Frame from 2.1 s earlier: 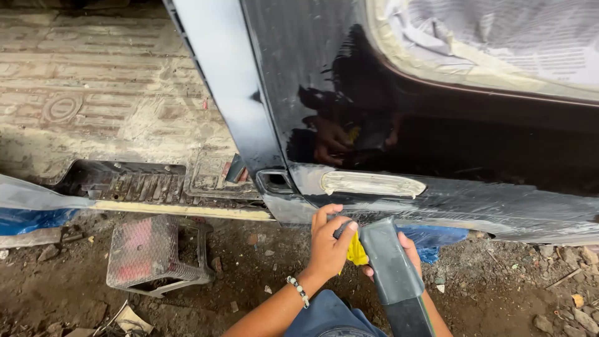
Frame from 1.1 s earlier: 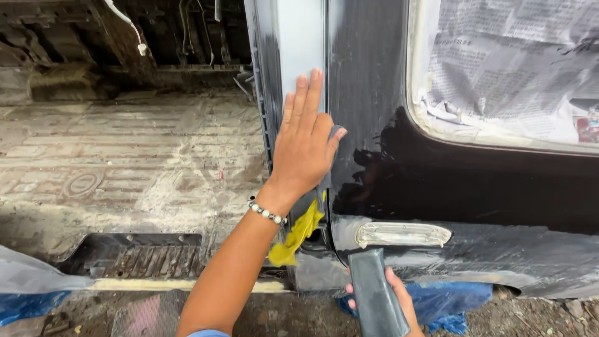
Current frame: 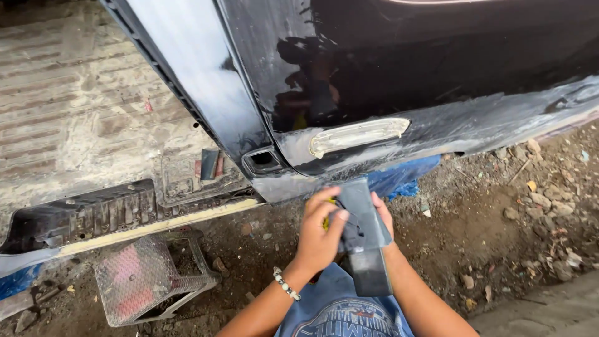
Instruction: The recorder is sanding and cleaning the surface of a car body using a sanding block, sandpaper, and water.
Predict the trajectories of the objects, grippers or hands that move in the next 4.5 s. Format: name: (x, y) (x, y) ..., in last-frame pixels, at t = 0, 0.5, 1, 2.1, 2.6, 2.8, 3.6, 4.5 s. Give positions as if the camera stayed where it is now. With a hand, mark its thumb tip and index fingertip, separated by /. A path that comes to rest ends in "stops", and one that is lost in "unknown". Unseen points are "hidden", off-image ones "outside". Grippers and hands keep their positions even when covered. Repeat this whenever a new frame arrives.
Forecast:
green and black sanding block: (363, 239) (377, 252) (393, 253) (378, 247) (352, 247) (352, 252) (302, 250) (323, 237)
yellow cloth: (328, 215) (327, 206) (350, 212) (350, 210) (344, 214) (348, 214) (350, 197) (348, 187)
gray sandpaper sheet with tan back: (361, 215) (375, 231) (392, 231) (378, 228) (380, 225) (377, 209) (309, 208) (327, 238)
dark gray rag: hidden (335, 249) (356, 244) (360, 226) hidden hidden hidden hidden
left hand: (344, 214)/(339, 214) (320, 179)/(301, 151) (331, 196)/(317, 166) (348, 215)/(351, 198) (364, 227)/(365, 217) (365, 235)/(367, 221) (304, 240)/(308, 225) (321, 223)/(336, 211)
right hand: (374, 193)/(349, 192) (390, 203)/(362, 196) (410, 207)/(384, 200) (384, 214)/(389, 203) (386, 230)/(384, 218) (369, 234)/(356, 226) (347, 205)/(368, 185) (343, 182)/(367, 174)

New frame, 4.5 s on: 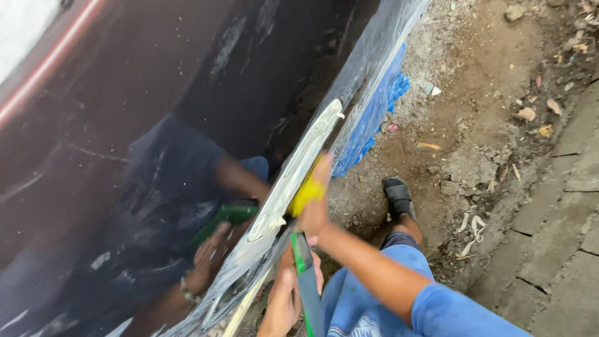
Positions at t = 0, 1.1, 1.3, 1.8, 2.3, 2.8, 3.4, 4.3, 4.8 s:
green and black sanding block: (305, 284) (296, 272) (293, 261) (298, 272) (310, 267) (307, 260) (296, 279) (290, 284) (287, 277)
yellow cloth: (308, 194) (322, 151) (348, 103) (328, 101) (309, 150) (312, 181) (278, 231) (309, 154) (296, 178)
gray sandpaper sheet with tan back: (310, 281) (297, 260) (295, 254) (300, 258) (311, 258) (307, 260) (297, 277) (292, 273) (289, 261)
left hand: (289, 277)/(306, 238) (301, 260)/(290, 233) (296, 248)/(288, 224) (297, 254)/(300, 238) (319, 260)/(302, 224) (314, 263)/(294, 221) (307, 288)/(285, 239) (300, 275)/(278, 239) (297, 267)/(276, 233)
right hand: (299, 193)/(316, 166) (324, 155)/(332, 137) (342, 111)/(352, 96) (341, 95)/(339, 76) (316, 152)/(335, 103) (315, 170)/(331, 141) (272, 240)/(287, 208) (305, 159)/(316, 141) (295, 182)/(290, 176)

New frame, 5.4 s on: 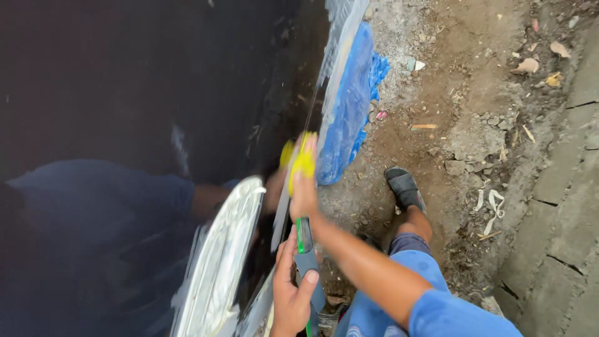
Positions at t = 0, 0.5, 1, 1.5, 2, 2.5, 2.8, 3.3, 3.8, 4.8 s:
green and black sanding block: (308, 276) (307, 275) (300, 251) (286, 274) (309, 297) outside outside outside outside outside
yellow cloth: (303, 164) (326, 81) (308, 77) (282, 118) (311, 210) (332, 312) outside outside outside hidden
gray sandpaper sheet with tan back: (310, 266) (308, 264) (301, 238) (285, 259) (305, 281) outside outside outside outside outside
left hand: (316, 271)/(296, 231) (312, 265)/(296, 231) (310, 249)/(282, 216) (288, 268)/(271, 235) (301, 277)/(295, 253) outside/(310, 320) outside outside outside outside
right hand: (299, 172)/(312, 145) (322, 88)/(330, 68) (304, 80)/(313, 62) (277, 125)/(288, 101) (313, 211)/(310, 203) (337, 313)/(325, 297) outside outside outside outside

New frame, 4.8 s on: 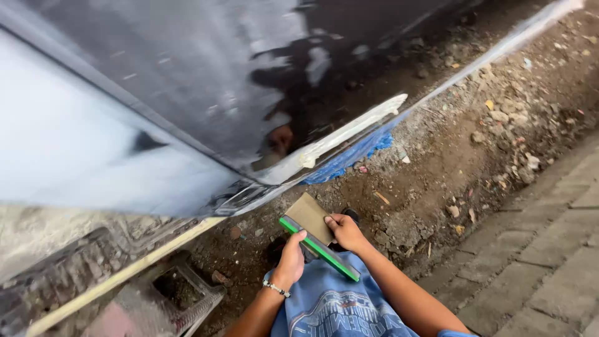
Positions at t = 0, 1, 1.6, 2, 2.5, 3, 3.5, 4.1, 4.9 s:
green and black sanding block: (319, 249) (320, 228) (318, 223) (324, 221) (375, 234) (464, 239) (454, 225) (437, 204) (568, 230)
yellow cloth: hidden hidden hidden (249, 191) (324, 225) (427, 227) (433, 214) (415, 186) (546, 211)
gray sandpaper sheet with tan back: (310, 218) hidden (235, 168) (243, 179) (306, 227) (384, 217) (384, 217) (355, 168) (529, 185)
dark gray rag: hidden (305, 246) (242, 194) (244, 201) (325, 247) (446, 254) (432, 237) (409, 205) (543, 232)
left hand: (303, 231)/(310, 226) (304, 231)/(303, 226) (228, 172)/(229, 177) (231, 183)/(229, 182) (319, 232)/(318, 228) (479, 265)/(464, 245) (403, 219)/(397, 220) (345, 187)/(338, 187) (470, 201)/(480, 196)
right hand: (325, 216)/(325, 227) (321, 232)/(315, 216) (318, 225)/(314, 212) (322, 223)/(319, 211) (374, 232)/(366, 224) (472, 234)/(455, 230) (462, 218)/(451, 213) (440, 201)/(435, 199) (576, 228)/(560, 218)

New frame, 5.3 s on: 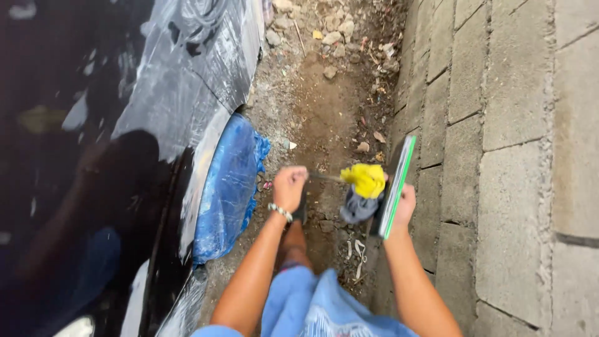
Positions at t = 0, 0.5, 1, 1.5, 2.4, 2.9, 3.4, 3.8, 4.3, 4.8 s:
green and black sanding block: (396, 186) (404, 74) outside outside outside outside outside outside outside outside
yellow cloth: (365, 179) (380, 62) outside outside outside outside outside outside outside outside
gray sandpaper sheet with tan back: (323, 176) (335, 20) outside outside outside outside outside outside outside outside
dark gray rag: (359, 206) (368, 84) outside outside outside outside hidden hidden hidden hidden
left hand: (303, 176)/(305, 174) (325, 49)/(320, 54) outside outside outside outside outside outside outside outside
right hand: (399, 180)/(381, 172) (410, 72)/(397, 62) outside outside outside outside outside outside outside outside

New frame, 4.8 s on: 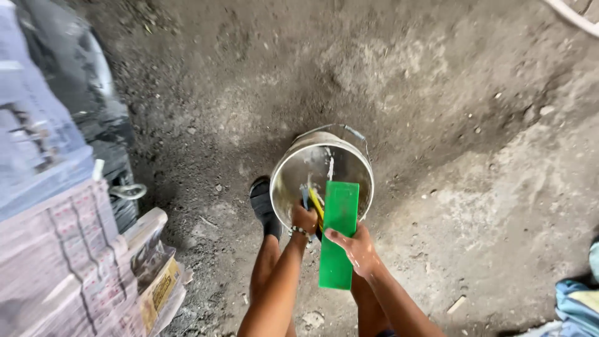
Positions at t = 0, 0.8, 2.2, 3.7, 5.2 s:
green and black sanding block: (339, 236) (353, 274) (348, 256) (371, 292) outside
yellow cloth: (316, 205) (323, 227) (307, 252) (300, 271) outside
gray sandpaper sheet with tan back: (305, 197) (309, 202) (294, 228) (302, 236) (279, 336)
dark gray rag: hidden (332, 291) (300, 282) (307, 285) outside
left hand: (312, 207)/(303, 202) (342, 225)/(343, 232) (306, 275)/(283, 228) (277, 249)/(279, 224) (255, 315)/(290, 306)
right hand: (328, 232)/(331, 228) (357, 250)/(340, 257) (359, 235)/(328, 223) (394, 292)/(366, 247) outside

